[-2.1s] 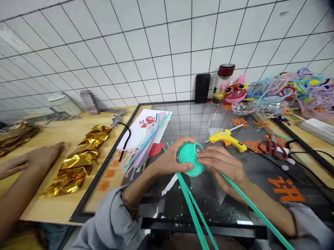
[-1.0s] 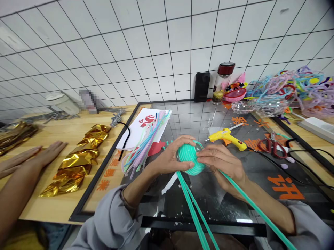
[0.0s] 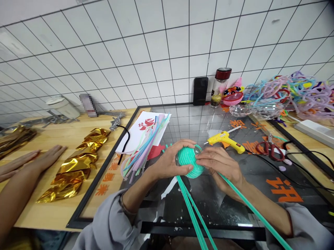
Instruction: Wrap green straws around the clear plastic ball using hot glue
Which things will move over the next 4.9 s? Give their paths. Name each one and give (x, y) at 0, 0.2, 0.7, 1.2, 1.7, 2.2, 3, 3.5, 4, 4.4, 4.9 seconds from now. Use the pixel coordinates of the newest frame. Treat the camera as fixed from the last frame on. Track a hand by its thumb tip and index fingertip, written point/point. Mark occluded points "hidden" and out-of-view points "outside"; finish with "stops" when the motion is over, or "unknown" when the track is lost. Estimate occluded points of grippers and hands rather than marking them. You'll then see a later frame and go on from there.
left hand: (194, 169)/(195, 149) (193, 169)/(191, 151) (195, 171)/(196, 149) (194, 171)/(192, 147) (194, 172)/(197, 148) (194, 171)/(195, 151) (194, 169)/(197, 148) (193, 170)/(197, 149) (196, 181)/(197, 150) (196, 181)/(197, 150) (197, 178)/(199, 148)

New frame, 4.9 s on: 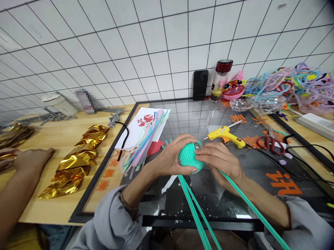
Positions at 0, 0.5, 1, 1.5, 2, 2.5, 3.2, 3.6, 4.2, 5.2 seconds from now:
clear plastic ball wrapped with green straws: (192, 156) (191, 156) (192, 156) (191, 156) (189, 154) (186, 150) (188, 156) stops
yellow hot glue gun: (225, 133) (225, 133) (225, 133) (225, 133) (225, 133) (225, 133) (225, 133) (225, 133) (222, 132) (220, 125)
left hand: (197, 173)/(199, 144) (196, 173)/(196, 147) (197, 176)/(197, 147) (196, 174)/(197, 147) (195, 171)/(194, 143) (189, 160)/(185, 137) (188, 166)/(188, 142) (189, 167)/(189, 143) (187, 166)/(189, 143) (185, 162)/(187, 142)
right hand: (206, 160)/(195, 161) (205, 160)/(195, 161) (206, 160)/(195, 160) (203, 161)/(195, 159) (205, 159)/(196, 153) (212, 150)/(206, 151) (191, 143)/(189, 146) (197, 136)/(199, 143) (221, 127)/(220, 125) (219, 133)/(223, 127)

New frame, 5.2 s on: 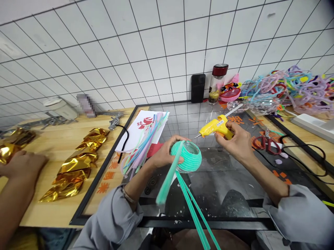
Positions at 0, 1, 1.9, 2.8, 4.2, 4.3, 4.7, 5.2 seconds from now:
yellow hot glue gun: (217, 126) (212, 132) (211, 132) (211, 132) stops
right hand: (216, 134)/(221, 128) (211, 138)/(217, 134) (209, 140)/(215, 135) (210, 140)/(216, 137) (209, 142)/(215, 138) stops

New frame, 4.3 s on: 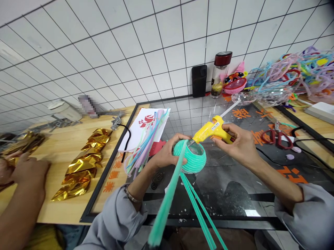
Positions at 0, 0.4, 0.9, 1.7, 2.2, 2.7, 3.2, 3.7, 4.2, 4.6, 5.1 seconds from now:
yellow hot glue gun: (213, 129) (213, 129) (213, 130) (212, 132) (212, 130) (213, 129) (213, 130) (213, 131) (212, 131) (219, 129) (222, 129)
right hand: (213, 138)/(218, 134) (211, 138)/(217, 134) (211, 139)/(216, 134) (211, 139)/(216, 135) (210, 139)/(216, 135) (211, 138)/(217, 135) (211, 138)/(217, 134) (211, 139)/(216, 135) (210, 139)/(216, 135) (219, 135)/(224, 132) (221, 132)/(227, 125)

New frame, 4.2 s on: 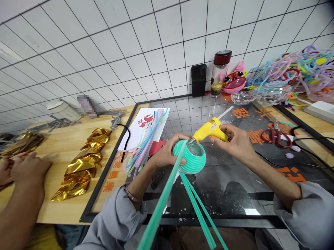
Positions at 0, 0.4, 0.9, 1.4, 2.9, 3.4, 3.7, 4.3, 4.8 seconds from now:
yellow hot glue gun: (212, 130) (219, 128) (221, 128) (225, 129) stops
right hand: (210, 138)/(215, 134) (219, 134)/(224, 131) (220, 131)/(226, 124) (200, 151)/(192, 151) (204, 157)/(195, 159) (203, 158)/(195, 159) (203, 157)/(194, 159) stops

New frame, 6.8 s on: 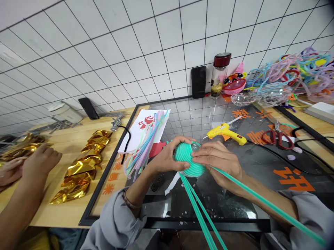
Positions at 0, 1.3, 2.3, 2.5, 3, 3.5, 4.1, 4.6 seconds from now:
right hand: (202, 162)/(193, 163) (202, 162)/(193, 162) (203, 160)/(193, 161) (202, 160)/(193, 160) (202, 160)/(193, 160) (202, 163)/(193, 160) (202, 157)/(201, 159) (200, 159)/(200, 164)

